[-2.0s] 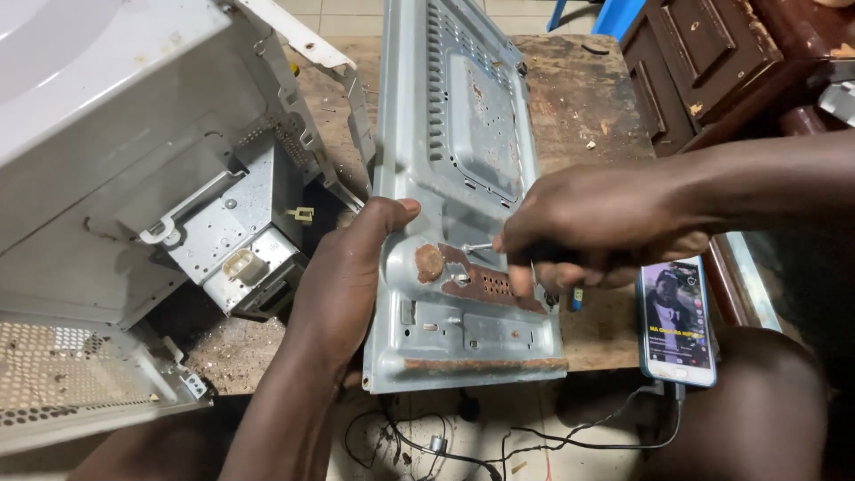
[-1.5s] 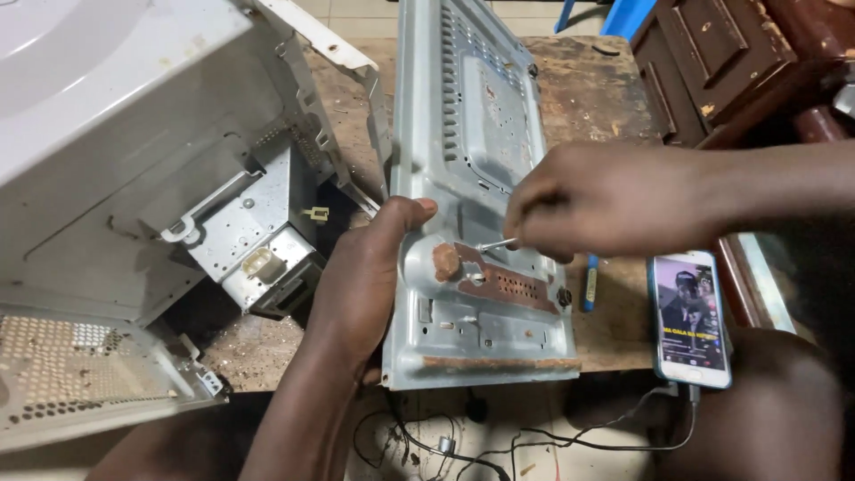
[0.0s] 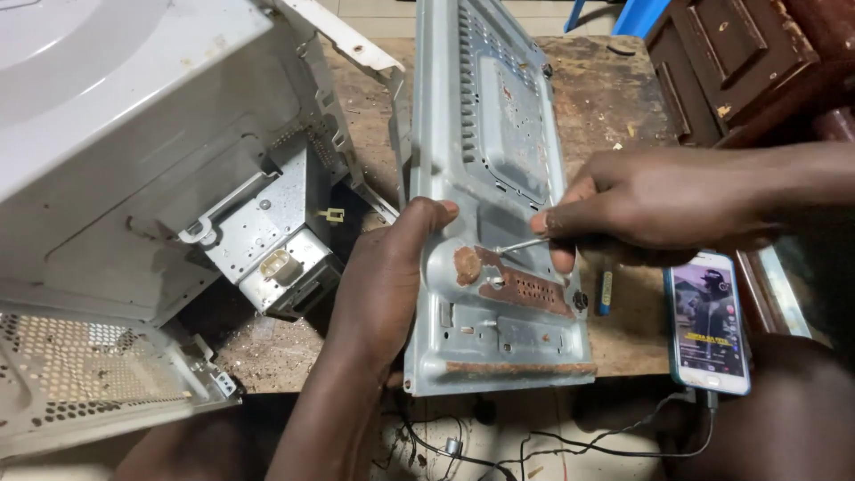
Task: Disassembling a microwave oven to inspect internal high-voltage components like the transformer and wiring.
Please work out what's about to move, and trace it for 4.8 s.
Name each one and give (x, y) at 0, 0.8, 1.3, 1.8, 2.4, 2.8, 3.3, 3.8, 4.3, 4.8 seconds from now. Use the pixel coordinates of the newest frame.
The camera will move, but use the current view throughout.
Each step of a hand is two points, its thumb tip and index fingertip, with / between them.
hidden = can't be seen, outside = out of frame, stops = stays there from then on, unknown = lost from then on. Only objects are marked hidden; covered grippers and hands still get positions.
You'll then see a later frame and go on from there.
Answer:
black-handled screwdriver: (561, 238) (543, 237) (568, 219) (568, 216) (573, 233) (578, 235) (572, 230) stops
left hand: (437, 213)/(472, 256) (433, 213)/(470, 249) (435, 210)/(470, 247) (422, 207)/(453, 236) (413, 213)/(434, 233) (414, 212)/(435, 234) (408, 215)/(430, 230) (411, 215)/(434, 240) (410, 216)/(434, 227) (413, 216)/(438, 228)
right hand: (547, 226)/(576, 276) (551, 246)/(597, 258) (564, 245)/(552, 233) (533, 220)/(569, 211) (550, 239)/(557, 229) (553, 237)/(573, 234) (552, 242)/(562, 220) (555, 255)/(565, 218) (543, 254)/(570, 209) (540, 249)/(582, 202)

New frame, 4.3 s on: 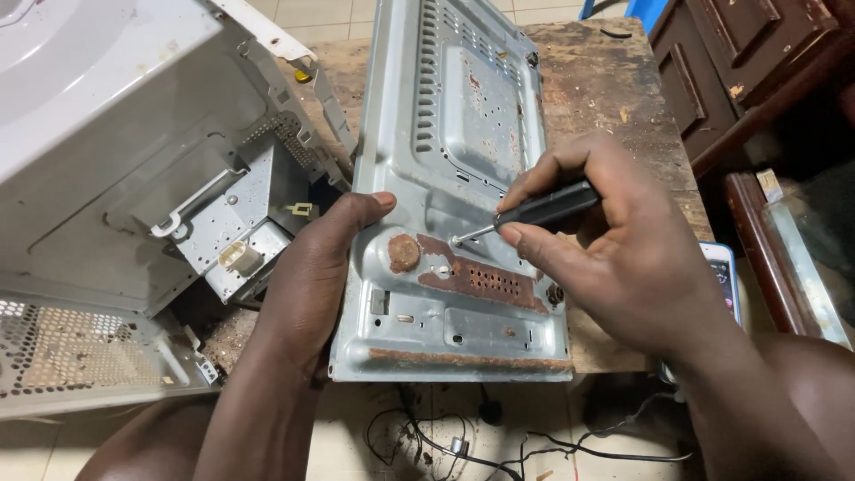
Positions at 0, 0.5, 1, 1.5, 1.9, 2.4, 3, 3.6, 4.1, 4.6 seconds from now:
right hand: (503, 240)/(528, 193) (497, 235)/(537, 185) (500, 219)/(539, 196) (505, 215)/(542, 206) (507, 226)/(534, 208) (511, 214)/(541, 204) (507, 201)/(534, 207) (513, 202)/(533, 194) (505, 218)/(535, 182) (505, 232)/(535, 171)

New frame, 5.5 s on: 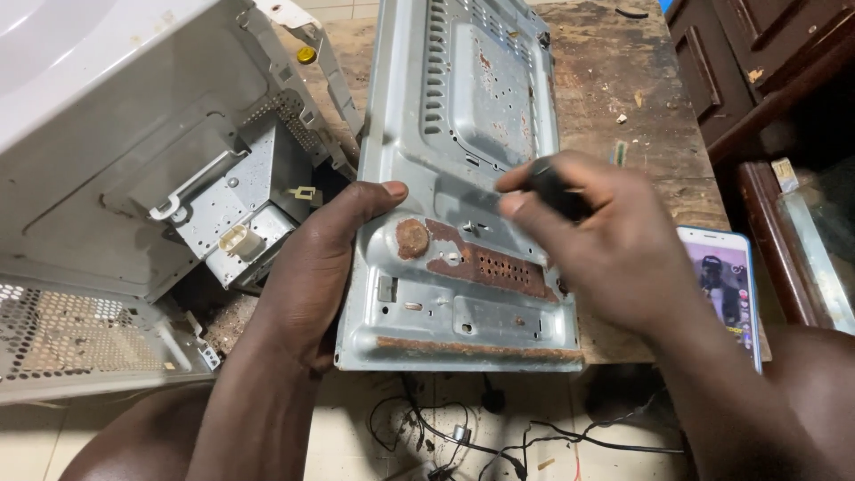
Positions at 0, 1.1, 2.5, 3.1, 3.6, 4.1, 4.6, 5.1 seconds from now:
grey metal microwave base plate: (460, 180) (459, 179) (476, 184) (397, 213) (399, 206) (498, 165) (497, 151) (453, 159)
black-handled screwdriver: (554, 190) (515, 207) hidden (573, 318) (639, 289) (678, 253) (673, 229) (607, 210)
left hand: (379, 198)/(417, 206) (381, 198)/(418, 209) (365, 197)/(412, 208) (371, 223)/(398, 258) (346, 259)/(343, 301) (311, 250)/(386, 183) (278, 285)/(344, 229) (272, 296)/(345, 266)
right hand: (512, 207)/(507, 203) (479, 228)/(495, 244) outside (510, 339)/(528, 340) (595, 264)/(604, 261) (646, 226)/(647, 239) (656, 176)/(643, 149) (582, 163)/(585, 165)

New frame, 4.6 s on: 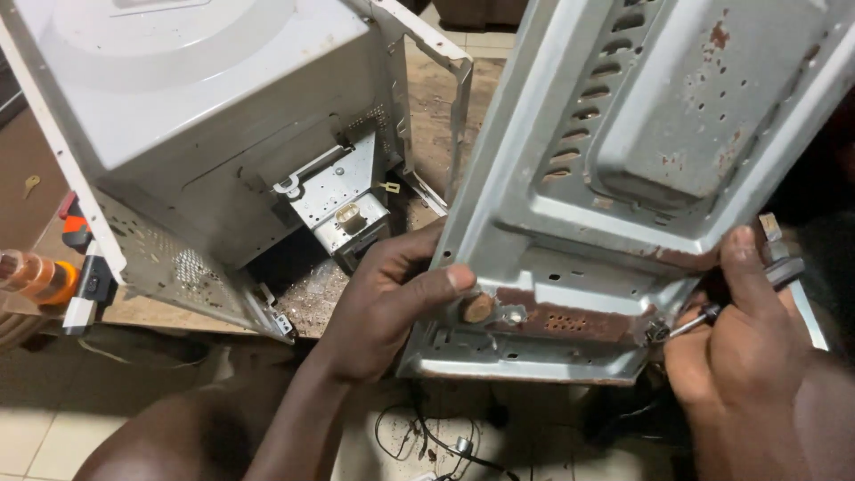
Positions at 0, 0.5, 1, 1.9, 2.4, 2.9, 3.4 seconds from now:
grey metal microwave base plate: (628, 207) (584, 205) (555, 239) (556, 239) (524, 266) (537, 219) (599, 188)
black-handled screwdriver: (748, 291) (683, 265) (672, 304) (647, 394) (563, 151) (571, 101) hidden
left hand: (465, 283)/(498, 247) (491, 292)/(523, 277) (500, 279)/(530, 242) (504, 267)/(531, 233) (498, 247)/(533, 265) (464, 273)/(505, 221) (490, 367)/(472, 296)
right hand: (743, 247)/(730, 223) (670, 223)/(667, 224) outside (605, 365)/(623, 326) (485, 171)/(540, 204) (523, 148)/(540, 162) (547, 125)/(573, 125)

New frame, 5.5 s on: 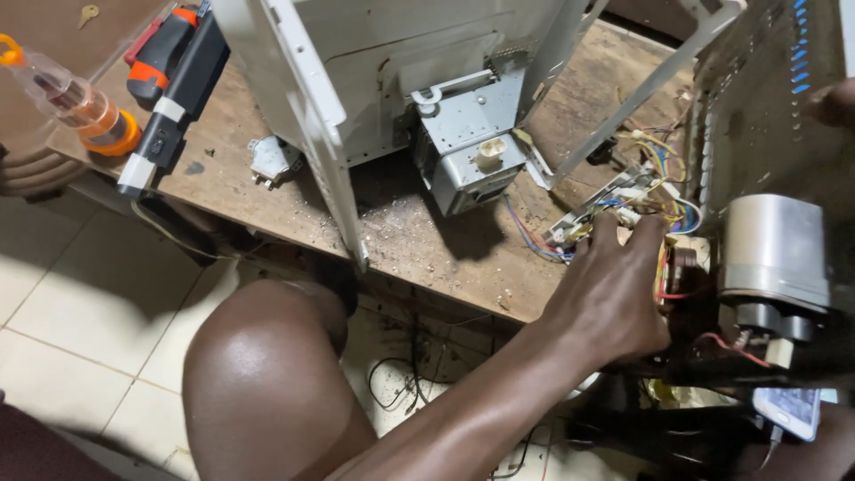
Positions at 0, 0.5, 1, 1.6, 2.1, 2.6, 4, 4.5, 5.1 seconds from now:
grey metal microwave base plate: hidden (794, 226) (715, 269) (675, 257) (686, 253) (672, 245) stops
black-handled screwdriver: hidden hidden hidden (827, 318) (821, 329) (790, 319) (723, 316) (774, 318) (810, 323)
brown high-voltage transformer: (661, 270) (657, 293) (614, 296) (600, 292) (602, 272) (591, 263) (659, 274) (647, 268) (626, 249)
left hand: (645, 315)/(659, 233) (622, 319)/(660, 241) (620, 334)/(646, 282) (667, 323)/(660, 277) (668, 323)/(659, 274) (651, 316)/(647, 278) (685, 343)/(709, 310) (666, 386)/(662, 371) (639, 372)/(639, 357)

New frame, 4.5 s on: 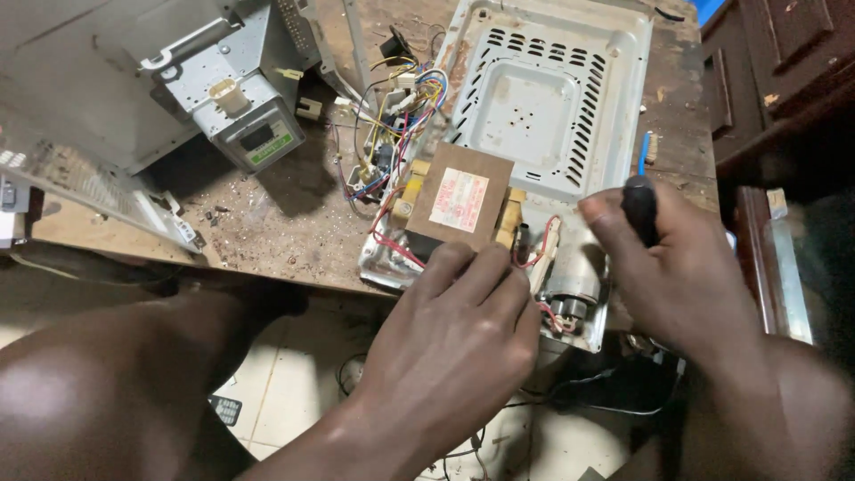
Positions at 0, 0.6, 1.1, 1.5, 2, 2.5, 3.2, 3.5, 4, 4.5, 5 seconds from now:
grey metal microwave base plate: (521, 160) (521, 160) (521, 160) (521, 160) (521, 160) (536, 151) (506, 166) (521, 169) stops
black-handled screwdriver: (641, 216) (655, 212) (646, 227) (655, 232) (644, 234) (639, 224) (621, 216) (615, 234) (602, 274) (580, 281) (560, 294)
brown high-voltage transformer: (461, 200) (454, 186) (450, 203) (452, 202) (459, 212) (463, 191) (445, 209) (459, 209) stops
left hand: (508, 328)/(505, 312) (503, 318)/(501, 301) (522, 270)/(528, 236) (523, 279)/(519, 256) (482, 260)/(487, 213) (389, 235)/(404, 221) (386, 265)/(392, 251) (381, 253)/(394, 238) (405, 267)/(397, 222) (408, 264)/(398, 223) (406, 259)/(398, 247)
right hand: (592, 221)/(590, 223) (604, 210)/(646, 192) (600, 240)/(637, 206) (619, 238)/(638, 220) (600, 220)/(615, 248) (585, 227)/(603, 248) (571, 223)/(588, 243) (662, 188)/(639, 217) (563, 282)/(585, 269) (549, 289)/(574, 281) (549, 297)/(575, 304)

